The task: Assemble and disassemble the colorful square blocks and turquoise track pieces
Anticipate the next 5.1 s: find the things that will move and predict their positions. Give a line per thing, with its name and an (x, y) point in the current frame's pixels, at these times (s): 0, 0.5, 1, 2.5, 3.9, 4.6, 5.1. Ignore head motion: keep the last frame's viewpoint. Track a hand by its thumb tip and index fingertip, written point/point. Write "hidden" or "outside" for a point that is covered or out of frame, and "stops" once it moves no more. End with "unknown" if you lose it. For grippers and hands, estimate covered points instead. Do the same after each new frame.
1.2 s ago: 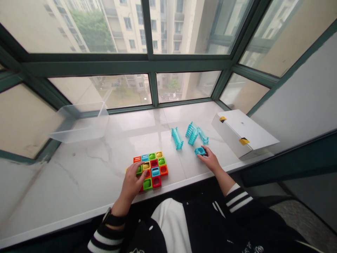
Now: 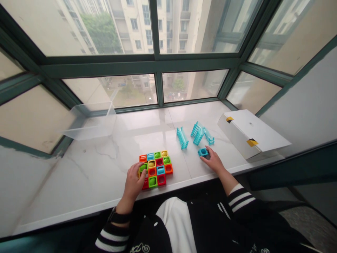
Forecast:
green square block: (167, 160) (167, 160) (167, 160) (175, 157) (174, 154) (170, 158) (175, 158)
left hand: (145, 169)/(144, 164) (147, 169)/(148, 164) (158, 170)/(158, 163) (163, 168)/(160, 157) (172, 161)/(180, 160) (170, 162)/(171, 153) (177, 163)/(173, 155)
right hand: (202, 156)/(205, 147) (194, 158)/(191, 155) (174, 168)/(169, 162) (178, 160)/(179, 158) (179, 158)/(178, 157) (178, 161)/(174, 156) (175, 164)/(174, 156)

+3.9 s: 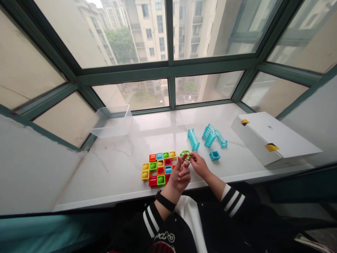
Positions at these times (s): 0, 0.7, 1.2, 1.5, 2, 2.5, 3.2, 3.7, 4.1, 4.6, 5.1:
green square block: (185, 155) (182, 157) (186, 158) (195, 157) (199, 156) stops
left hand: (184, 160)/(192, 160) (181, 162)/(183, 153) (188, 163)/(184, 155) (178, 163)/(177, 154) (168, 164)/(166, 157) (168, 164)/(166, 157) (168, 164)/(166, 157) (168, 164)/(167, 157) (168, 164)/(167, 157) (172, 167)/(167, 157) (172, 167)/(166, 157)
right hand: (190, 158)/(188, 157) (189, 161)/(185, 156) (186, 163)/(185, 156) (196, 161)/(196, 155) (201, 160)/(200, 152) (198, 158)/(198, 150) (198, 159)/(197, 151) (198, 159)/(198, 151) (198, 157)/(197, 150) (176, 158)/(172, 150) (179, 156)/(178, 150)

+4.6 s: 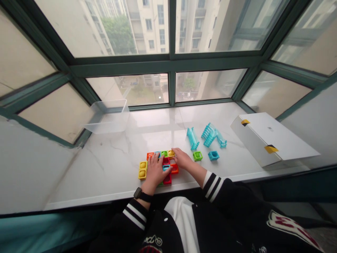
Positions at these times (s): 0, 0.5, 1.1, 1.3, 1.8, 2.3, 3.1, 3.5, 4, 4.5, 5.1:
yellow square block: (171, 153) (175, 151) (174, 153) (174, 158) (174, 158) (178, 160) (206, 169) (203, 169) stops
left hand: (170, 167)/(165, 156) (170, 166)/(164, 156) (170, 166)/(165, 155) (170, 165)/(166, 154) (173, 164)/(170, 153) (176, 166)/(175, 156) (169, 164)/(169, 158) stops
right hand: (174, 157)/(171, 149) (177, 155)/(176, 149) (177, 156)/(176, 152) (178, 158)/(176, 156) (176, 162)/(176, 152) (177, 167)/(176, 153) (206, 175)/(202, 164) (205, 174)/(199, 164) (204, 175)/(197, 165) (205, 176)/(199, 163) (185, 169)/(180, 160)

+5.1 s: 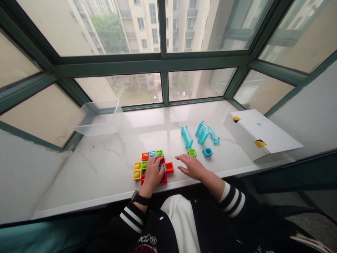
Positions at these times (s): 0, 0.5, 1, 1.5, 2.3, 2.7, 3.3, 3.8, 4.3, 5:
orange square block: (170, 167) (169, 167) (169, 167) (171, 159) (168, 161) (171, 161) (185, 156) (217, 161) (213, 164) (212, 165)
left hand: (162, 165)/(164, 158) (162, 164)/(164, 164) (161, 164)/(164, 164) (162, 164)/(164, 164) (167, 161)/(168, 156) (171, 165)/(165, 157) (170, 165)/(168, 155) (162, 163)/(161, 157) stops
right hand: (179, 167)/(175, 158) (172, 169)/(167, 165) (172, 170)/(167, 164) (175, 162)/(172, 154) (176, 163)/(172, 155) (173, 165)/(172, 152) (183, 162)/(185, 146) (214, 166)/(216, 155) (211, 168)/(211, 159) (205, 153)/(205, 148)

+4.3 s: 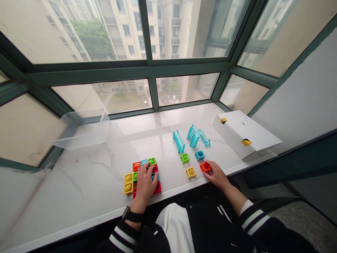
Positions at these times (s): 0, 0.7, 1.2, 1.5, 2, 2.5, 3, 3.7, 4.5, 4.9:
assembly of colorful square blocks: (143, 178) (143, 178) (143, 178) (143, 178) (143, 178) (143, 178) (145, 179) (153, 176) stops
left hand: (156, 173)/(155, 167) (156, 172)/(155, 166) (155, 172)/(155, 166) (156, 172)/(155, 166) (155, 172)/(154, 165) (151, 172)/(148, 163) (127, 180)/(125, 174) (142, 169)/(141, 163) (135, 175)/(136, 171) (135, 175)/(136, 171)
right hand: (205, 171)/(203, 161) (198, 156)/(197, 151) (199, 155)/(199, 149) (204, 161)/(204, 160) (203, 161)/(202, 159) (171, 174)/(166, 170) (162, 187)/(156, 181) (164, 191)/(156, 174) (165, 191)/(155, 176) (163, 192)/(155, 177)

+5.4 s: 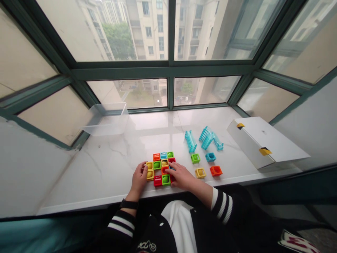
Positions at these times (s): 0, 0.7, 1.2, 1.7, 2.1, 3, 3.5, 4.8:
green square block: (170, 155) (170, 155) (170, 155) (171, 153) (173, 149) (188, 157) (200, 159) (216, 151)
left hand: (147, 166)/(147, 163) (150, 165)/(150, 163) (161, 162)/(160, 154) (172, 165)/(165, 154) (171, 165)/(165, 154) (174, 161)/(170, 150) (176, 160)/(171, 153) (193, 163)/(192, 153)
right hand: (172, 186)/(164, 171) (164, 186)/(160, 167) (175, 160)/(172, 155) (174, 160)/(173, 158) (176, 155)/(174, 152) (180, 157)/(178, 156) (176, 160)/(176, 148) (205, 159)/(202, 148)

